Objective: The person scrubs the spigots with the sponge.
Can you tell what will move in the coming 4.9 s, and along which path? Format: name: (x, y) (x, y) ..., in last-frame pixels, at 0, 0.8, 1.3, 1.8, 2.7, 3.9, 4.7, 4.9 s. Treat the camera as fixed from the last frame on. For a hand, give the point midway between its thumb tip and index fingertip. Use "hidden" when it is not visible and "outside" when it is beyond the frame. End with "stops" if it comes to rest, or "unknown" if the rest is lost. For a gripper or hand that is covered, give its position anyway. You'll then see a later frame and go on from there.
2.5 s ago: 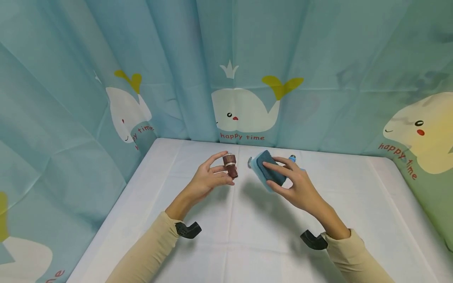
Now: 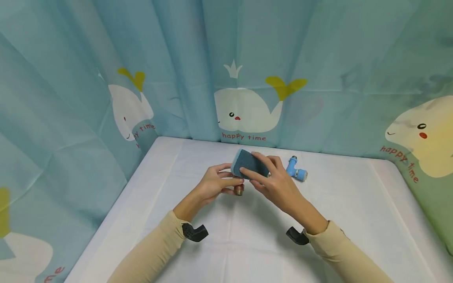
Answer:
brown spigot: (239, 187) (239, 168) (236, 167) (230, 164) (233, 165) (236, 183) (233, 180) (236, 175)
blue sponge: (250, 165) (258, 155) (255, 167) (252, 180) (263, 177) (250, 170) (252, 172) (257, 165)
left hand: (239, 172) (239, 166) (236, 162) (232, 160) (228, 163) (240, 179) (237, 176) (237, 176)
right hand: (248, 175) (253, 165) (250, 173) (249, 181) (260, 179) (249, 181) stops

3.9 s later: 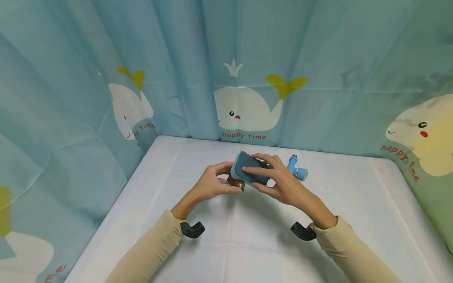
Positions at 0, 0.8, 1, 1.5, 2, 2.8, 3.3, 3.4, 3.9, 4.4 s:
brown spigot: (236, 182) (233, 179) (236, 174) (234, 168) (232, 159) (238, 164) stops
blue sponge: (250, 169) (252, 171) (257, 164) (276, 161) (299, 166) (320, 172) (324, 175) (324, 175) (328, 173) (340, 171)
left hand: (240, 178) (237, 175) (237, 175) (233, 170) (230, 158) (235, 160) (240, 158) (240, 158) (233, 158) (223, 163)
right hand: (249, 180) (250, 181) (251, 180) (272, 166) (297, 167) (316, 169) (320, 172) (320, 172) (325, 168) (336, 166)

